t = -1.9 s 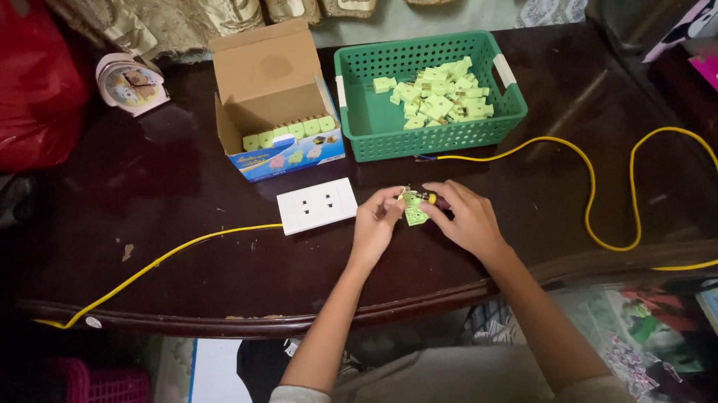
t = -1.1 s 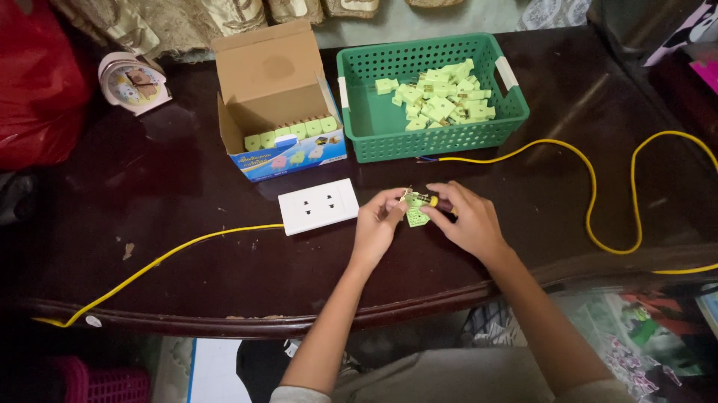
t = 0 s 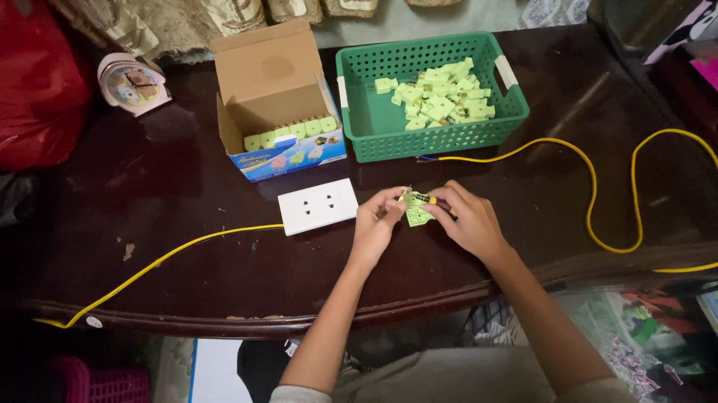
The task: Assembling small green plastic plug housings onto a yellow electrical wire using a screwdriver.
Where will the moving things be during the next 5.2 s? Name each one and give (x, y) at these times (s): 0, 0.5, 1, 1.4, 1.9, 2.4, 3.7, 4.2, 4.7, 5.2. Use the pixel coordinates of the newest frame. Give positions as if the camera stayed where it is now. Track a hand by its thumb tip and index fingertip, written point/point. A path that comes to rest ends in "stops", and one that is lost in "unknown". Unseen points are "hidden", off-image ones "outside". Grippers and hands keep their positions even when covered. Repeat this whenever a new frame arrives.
yellow and maroon screwdriver: (435, 201) (437, 202) (435, 199) (436, 199) (439, 197) (449, 190) (446, 193) (435, 202) stops
metal plug prong: (403, 196) (404, 196) (404, 196) (404, 196) (403, 191) (411, 207) (411, 217) stops
left hand: (406, 205)/(408, 190) (407, 205)/(409, 191) (407, 204)/(408, 190) (407, 205)/(408, 190) (404, 201)/(404, 190) (412, 212)/(412, 202) (397, 223)/(409, 225) (391, 222)/(407, 224) (390, 215)/(404, 212) (388, 209)/(387, 213)
right hand: (425, 207)/(430, 198) (425, 209)/(435, 195) (428, 205)/(431, 200) (427, 203)/(435, 198) (430, 200)/(436, 194) (436, 191)/(447, 187) (432, 195)/(443, 190) (419, 212)/(433, 199) stops

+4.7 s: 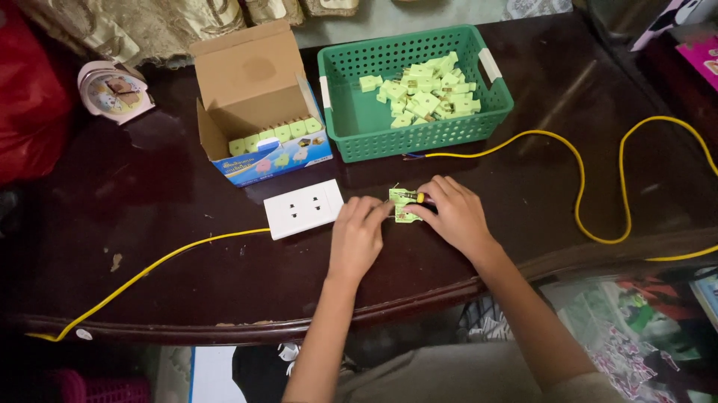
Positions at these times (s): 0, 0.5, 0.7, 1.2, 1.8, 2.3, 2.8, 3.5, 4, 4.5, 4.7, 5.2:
metal plug prong: (385, 205) (385, 207) (385, 203) (387, 190) (388, 193) stops
left hand: (378, 214)/(392, 210) (377, 208)/(376, 212) (369, 211)/(375, 210) (379, 198)/(385, 187) (385, 203)/(388, 190) (385, 204)/(388, 191) (385, 206)/(388, 195) stops

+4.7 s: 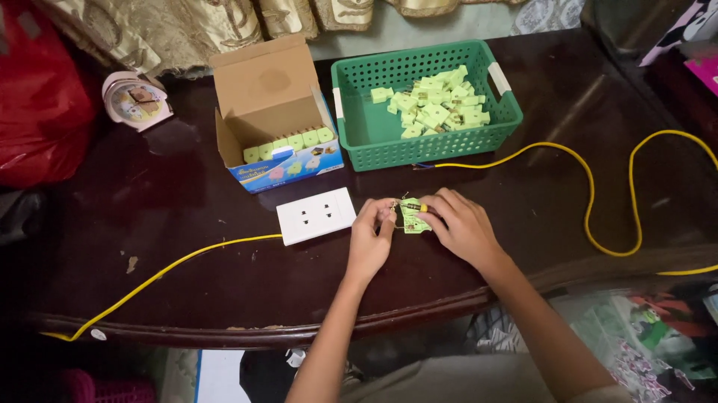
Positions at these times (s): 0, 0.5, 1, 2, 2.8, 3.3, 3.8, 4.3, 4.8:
yellow and maroon screwdriver: (425, 208) (427, 211) (426, 209) (423, 211) (421, 211) (426, 214) (428, 214) (439, 203) (440, 195)
right hand: (419, 213)/(423, 204) (420, 219)/(425, 204) (417, 214)/(421, 202) (419, 216)/(423, 211) (420, 215)/(422, 215) (419, 221)/(422, 211) (421, 220)/(424, 212) (428, 208)/(438, 198) (431, 202)/(444, 193)

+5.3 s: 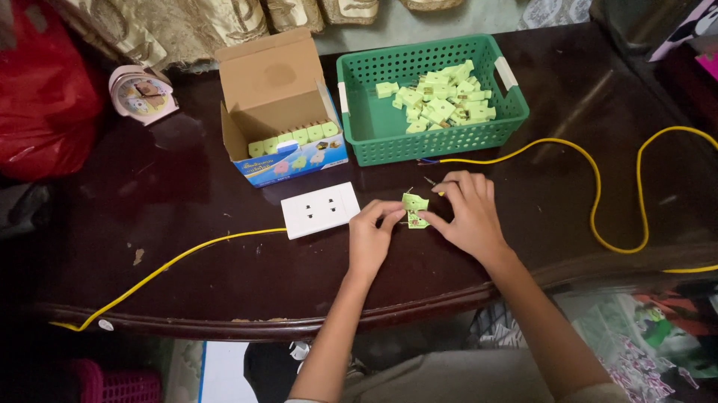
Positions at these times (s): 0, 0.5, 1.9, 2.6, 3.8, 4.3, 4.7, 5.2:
green plug housing half: (415, 203) (415, 203) (411, 205) (423, 215) (414, 218) (430, 217) (420, 212) (417, 213)
left hand: (405, 211)/(406, 204) (399, 217)/(404, 218) (417, 231)/(405, 219) (418, 233)/(405, 218) (406, 197)/(400, 191) (404, 193)/(400, 196) (416, 211)/(411, 207) (417, 213)/(404, 207)
right hand: (423, 213)/(437, 191) (425, 214)/(433, 190) (415, 206)/(423, 200) (422, 225)/(422, 219) (412, 228)/(418, 228) (432, 222)/(435, 215) (429, 207)/(421, 206) (428, 208)/(422, 208)

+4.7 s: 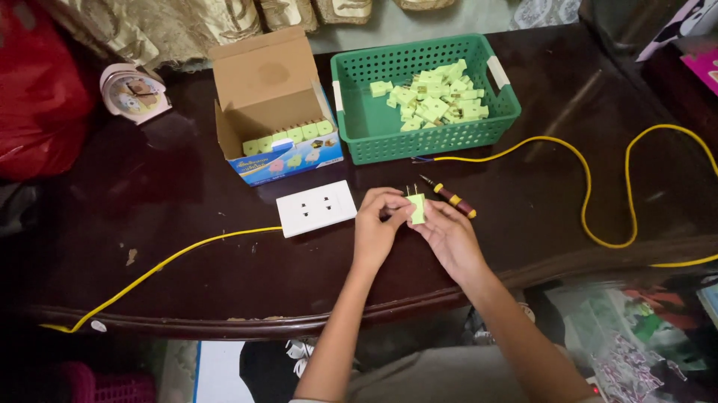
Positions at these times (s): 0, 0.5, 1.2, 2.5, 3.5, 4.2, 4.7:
green plug housing half: (416, 208) (413, 209) (415, 208) (406, 198) (428, 190) (415, 196) (403, 187)
green plug housing half: (417, 212) (415, 212) (416, 211) (405, 201) (429, 192) (416, 199) (402, 190)
left hand: (412, 206)/(407, 203) (413, 209)/(400, 203) (412, 210)/(407, 193) (407, 226)/(397, 211) (419, 197)/(414, 199) (414, 194)/(403, 188) (406, 198)/(404, 189)
right hand: (425, 203)/(417, 202) (424, 204)/(418, 204) (425, 202)/(422, 206) (408, 201)/(410, 194) (441, 186)/(436, 181) (429, 192)/(421, 192) (411, 203)/(407, 187)

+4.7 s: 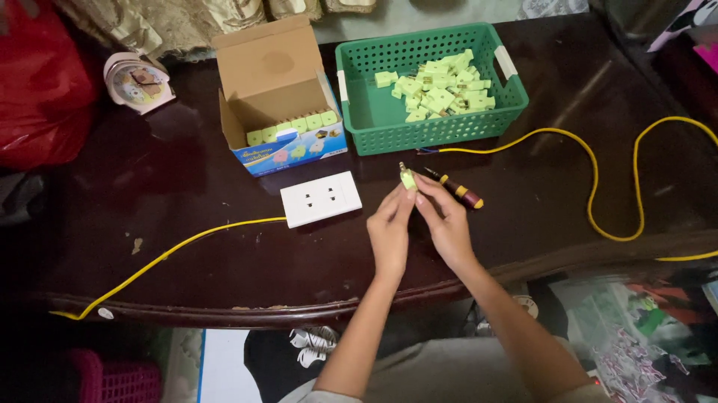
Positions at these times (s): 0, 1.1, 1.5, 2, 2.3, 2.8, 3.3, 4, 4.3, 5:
yellow and maroon screwdriver: (455, 188) (455, 188) (455, 188) (455, 188) (455, 188) (448, 181) (436, 184) (444, 186) (439, 177) (426, 181)
green plug housing half: (408, 180) (400, 176) (406, 180) (410, 180) (412, 182) (407, 179) (403, 180) (409, 173) (409, 163) (407, 163)
green plug housing half: (407, 182) (401, 180) (407, 183) (411, 184) (413, 185) (407, 182) (402, 182) (407, 174) (406, 163) (404, 163)
left hand: (411, 191)/(409, 182) (397, 179)/(401, 180) (403, 180)/(408, 180) (402, 177)/(413, 180) (403, 177)/(416, 181) (399, 177)/(409, 179) (396, 184)/(398, 187) (407, 178)/(406, 177) (407, 167)/(404, 168) (406, 167)/(403, 168)
right hand: (416, 196)/(412, 180) (425, 181)/(430, 183) (414, 174)/(415, 178) (412, 174)/(413, 175) (409, 176)/(412, 174) (438, 196)/(453, 178) (442, 194)/(442, 192) (435, 198)/(441, 184) (424, 185)/(431, 174) (423, 188)/(435, 176)

